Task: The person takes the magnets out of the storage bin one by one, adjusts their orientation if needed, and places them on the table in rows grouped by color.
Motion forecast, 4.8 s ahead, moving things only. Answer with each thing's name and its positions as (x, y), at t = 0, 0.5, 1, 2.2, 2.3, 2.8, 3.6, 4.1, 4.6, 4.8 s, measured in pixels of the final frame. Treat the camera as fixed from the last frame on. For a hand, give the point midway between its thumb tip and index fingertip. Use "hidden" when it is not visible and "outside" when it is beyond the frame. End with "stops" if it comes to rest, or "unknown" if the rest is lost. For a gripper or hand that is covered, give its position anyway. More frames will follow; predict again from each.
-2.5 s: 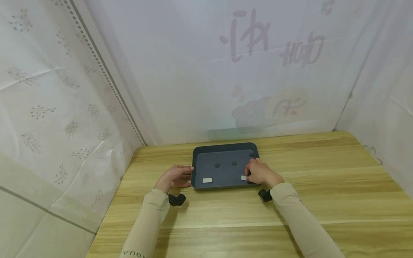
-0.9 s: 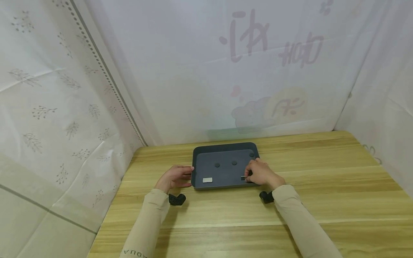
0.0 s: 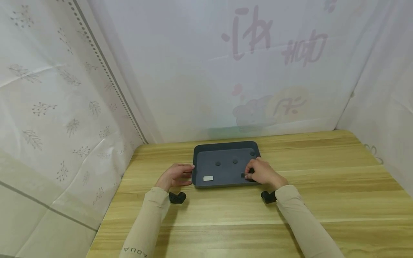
silver rectangular magnet: (246, 173) (246, 170) (248, 166) (260, 158) (260, 158) (265, 156) (275, 153) stops
right hand: (242, 177) (241, 174) (243, 169) (252, 159) (252, 159) (257, 156) (268, 153) stops

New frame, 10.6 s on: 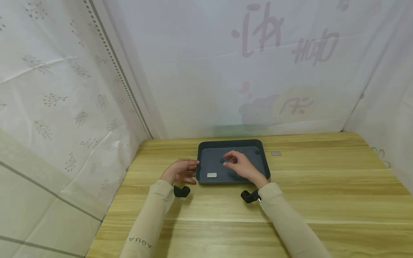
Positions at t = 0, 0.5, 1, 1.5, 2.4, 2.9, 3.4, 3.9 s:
right hand: (219, 161) (208, 172) (207, 176) (207, 177) stops

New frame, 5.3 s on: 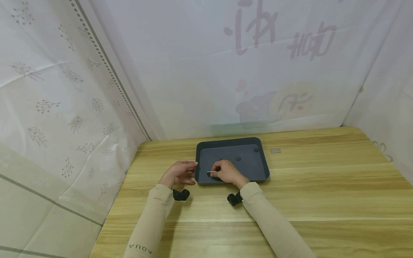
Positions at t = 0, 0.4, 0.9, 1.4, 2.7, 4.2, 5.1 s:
silver rectangular magnet: (211, 172) (211, 168) (214, 164) (214, 164) (231, 151) (279, 132) (294, 137)
right hand: (205, 175) (205, 171) (207, 165) (207, 165) (223, 152) (271, 132) (286, 137)

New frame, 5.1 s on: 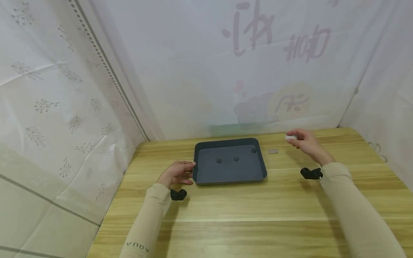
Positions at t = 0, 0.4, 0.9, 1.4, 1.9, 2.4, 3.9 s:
silver rectangular magnet: (291, 138) (294, 141) (296, 146) (295, 148) stops
right hand: (283, 137) (286, 141) (288, 146) (287, 149) stops

